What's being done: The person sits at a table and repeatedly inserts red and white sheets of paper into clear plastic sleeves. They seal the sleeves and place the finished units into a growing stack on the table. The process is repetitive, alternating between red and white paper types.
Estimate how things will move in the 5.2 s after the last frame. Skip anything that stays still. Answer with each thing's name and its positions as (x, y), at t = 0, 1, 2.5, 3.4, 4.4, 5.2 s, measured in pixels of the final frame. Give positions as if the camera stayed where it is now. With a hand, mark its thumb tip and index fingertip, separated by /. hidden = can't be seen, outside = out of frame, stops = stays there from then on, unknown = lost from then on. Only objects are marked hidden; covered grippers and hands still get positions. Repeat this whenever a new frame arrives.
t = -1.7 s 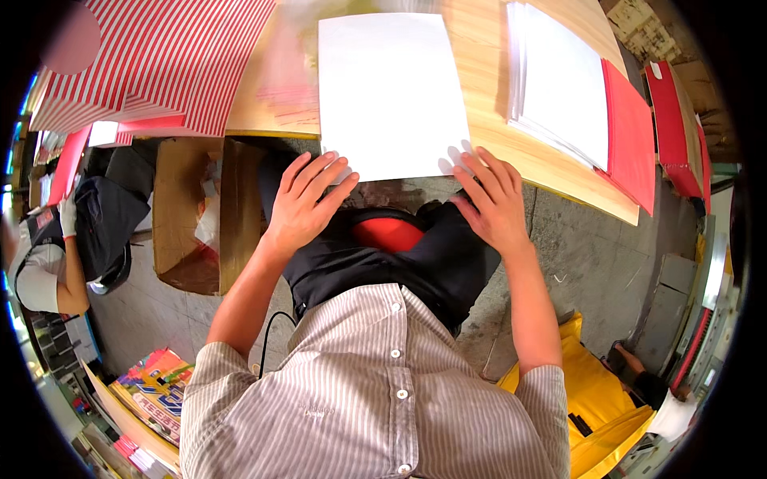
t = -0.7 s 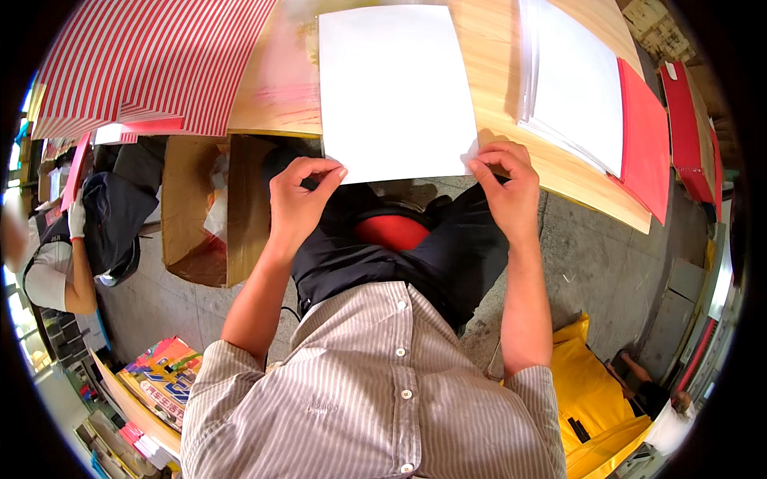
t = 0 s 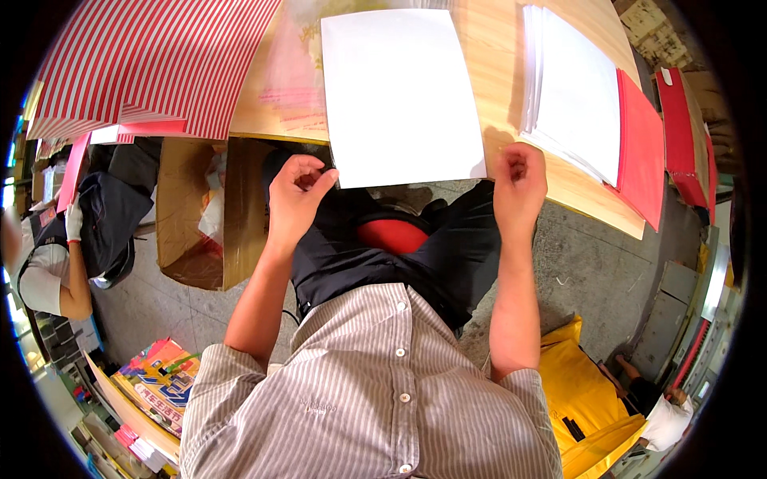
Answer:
white sheets in clear sleeve: (401, 97) (407, 90) (581, 94) stops
left hand: (329, 171)/(324, 164) (359, 150)/(361, 138) (358, 171)/(349, 121) (111, 117)/(69, 65) unknown
right hand: (495, 163)/(506, 151) (440, 199)/(427, 205) (605, 157)/(592, 160) (415, 140)/(412, 106) stops

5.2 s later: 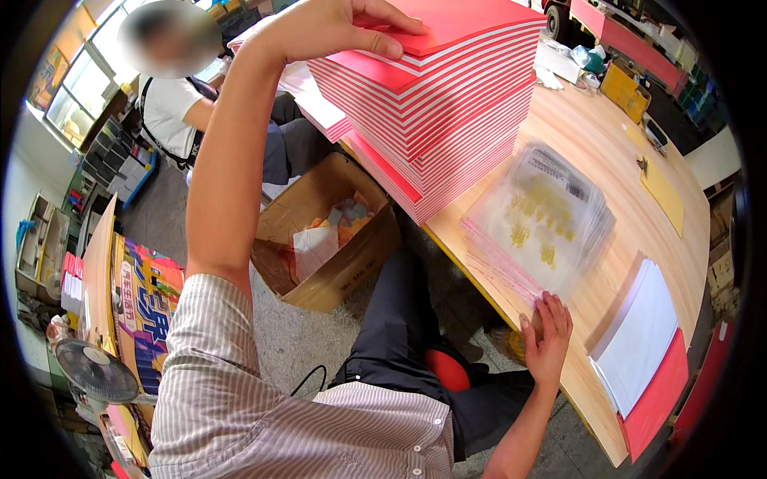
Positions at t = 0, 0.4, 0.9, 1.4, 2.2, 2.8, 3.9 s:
bunch of red sheets: (443, 19) (442, 20) (444, 19) (443, 19) (451, 7) outside (459, 2)
left hand: (395, 54)/(419, 30) (396, 52)/(419, 29) (397, 50)/(419, 28) (398, 48)/(419, 28) (399, 35)/(408, 24) (407, 29)/(416, 25) (389, 29)/(411, 11)

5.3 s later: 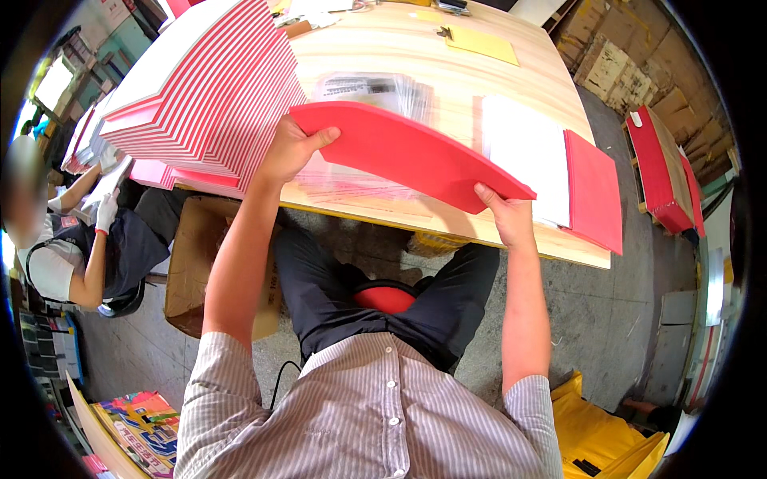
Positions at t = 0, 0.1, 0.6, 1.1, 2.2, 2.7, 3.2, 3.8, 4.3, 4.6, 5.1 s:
bunch of red sheets: (413, 153) (411, 159) (419, 156) (440, 165) (465, 286) (445, 287) (453, 291) (452, 289) (440, 287) (427, 283) (444, 276)
clear plastic sleeve with gold print: (363, 96) (363, 96) (363, 96) (363, 96) (363, 96) (373, 137) (365, 137) (365, 140) (366, 141) (365, 139) (372, 150)
left hand: (339, 126)/(341, 116) (341, 134)/(342, 122) (355, 154)/(355, 132) (387, 146)/(387, 129) (373, 204)/(377, 189) (376, 191)/(379, 183) (377, 185)/(381, 183) (385, 193)/(384, 183) (370, 191)/(383, 180) (374, 182)/(379, 176) (387, 208)/(396, 201)
right hand: (474, 186)/(477, 171) (469, 188)/(471, 173) (463, 192)/(466, 176) (506, 222)/(519, 196) (502, 330)/(506, 314) (482, 328)/(488, 314) (490, 331)/(496, 316) (491, 328)/(497, 312) (483, 325)/(491, 308) (474, 318)/(482, 300) (483, 314)/(491, 300)

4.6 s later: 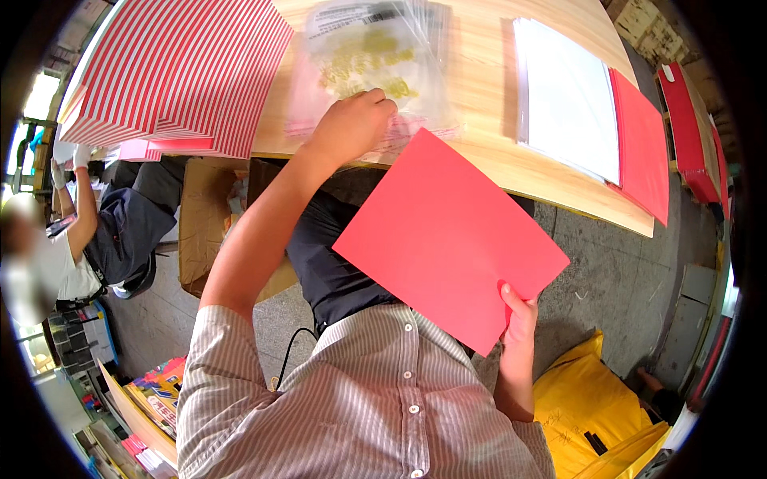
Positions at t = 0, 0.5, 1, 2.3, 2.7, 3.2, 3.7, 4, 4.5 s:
bunch of red sheets: (451, 241) (470, 233) (474, 236) (477, 238) (477, 236) stops
clear plastic sleeve with gold print: (367, 69) (376, 80) (380, 81) (386, 93) (387, 94) (380, 98) (372, 98) stops
left hand: (380, 121)/(387, 112) (398, 152)/(409, 143) (395, 160)/(398, 154) (365, 178)/(368, 170) (367, 181)/(370, 173) (370, 186)/(372, 177) (371, 211)/(359, 187) (378, 206)/(379, 189) (381, 205)/(371, 179)
right hand: (504, 286)/(514, 263) (515, 284)/(525, 265) (510, 295)/(524, 276) (512, 297)/(526, 279) (511, 294)/(526, 276) (509, 291)/(523, 273) (511, 290)/(522, 269) (512, 290)/(526, 270) (514, 291)/(528, 271)

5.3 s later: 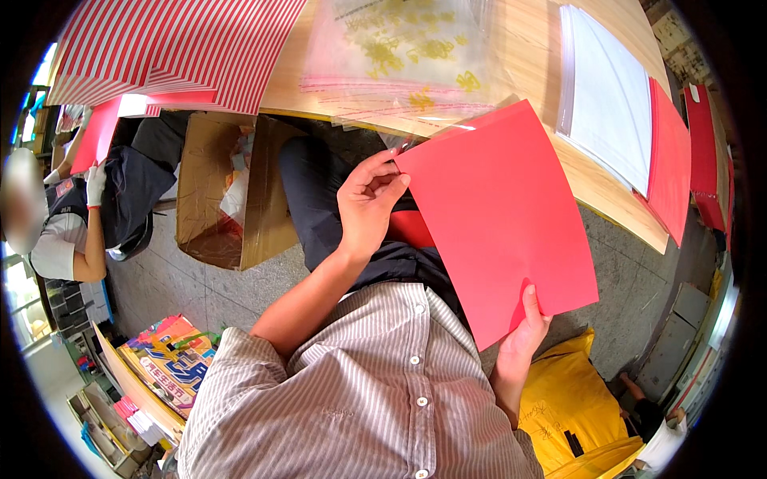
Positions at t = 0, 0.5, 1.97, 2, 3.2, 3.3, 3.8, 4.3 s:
left hand: (404, 179)/(395, 152) (403, 177)/(398, 156) (396, 173)/(393, 149) (395, 173)/(393, 150) (384, 159)/(376, 136) (386, 159)/(376, 129) (390, 157)/(383, 127) (389, 160)/(379, 134)

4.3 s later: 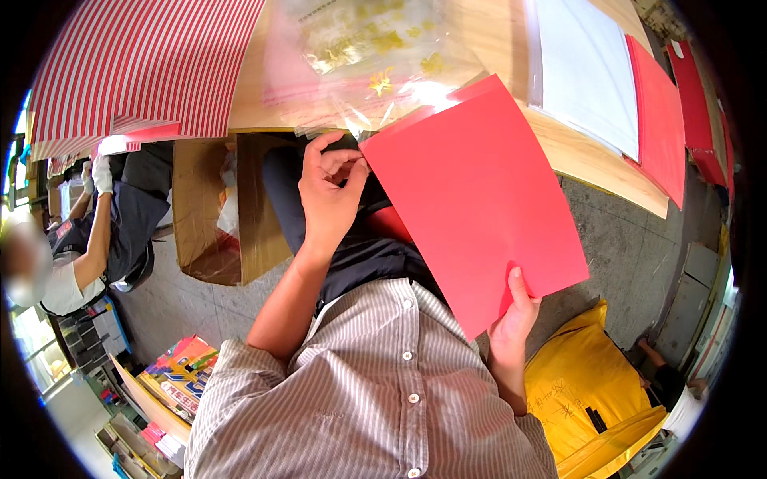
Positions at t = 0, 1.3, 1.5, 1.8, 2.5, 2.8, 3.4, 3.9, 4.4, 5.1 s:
bunch of red sheets: (479, 201) (450, 207) (439, 211) (449, 211) (460, 195) (460, 189) (451, 187) (462, 153) (454, 150) (457, 121)
clear plastic sleeve with gold print: (378, 55) (346, 60) (332, 71) (346, 65) (376, 67) (390, 84) (401, 88) (440, 102) (439, 105) (449, 104)
left hand: (358, 161)/(344, 137) (406, 170)/(403, 154) (424, 174)/(423, 158) (445, 185)/(445, 168) (466, 200)/(469, 185) (472, 231)/(479, 217) (457, 241)/(466, 225) (460, 238)/(464, 217) (446, 226)/(449, 207) (433, 205)/(444, 198)
right hand: (514, 270)/(528, 248) (495, 274)/(503, 253) (492, 280)/(501, 259) (500, 278)/(510, 254) (503, 271)/(512, 247) (497, 255)/(504, 236) (484, 280)/(488, 271) (484, 242)/(487, 228) (472, 248)/(472, 231) (471, 215)/(475, 192)

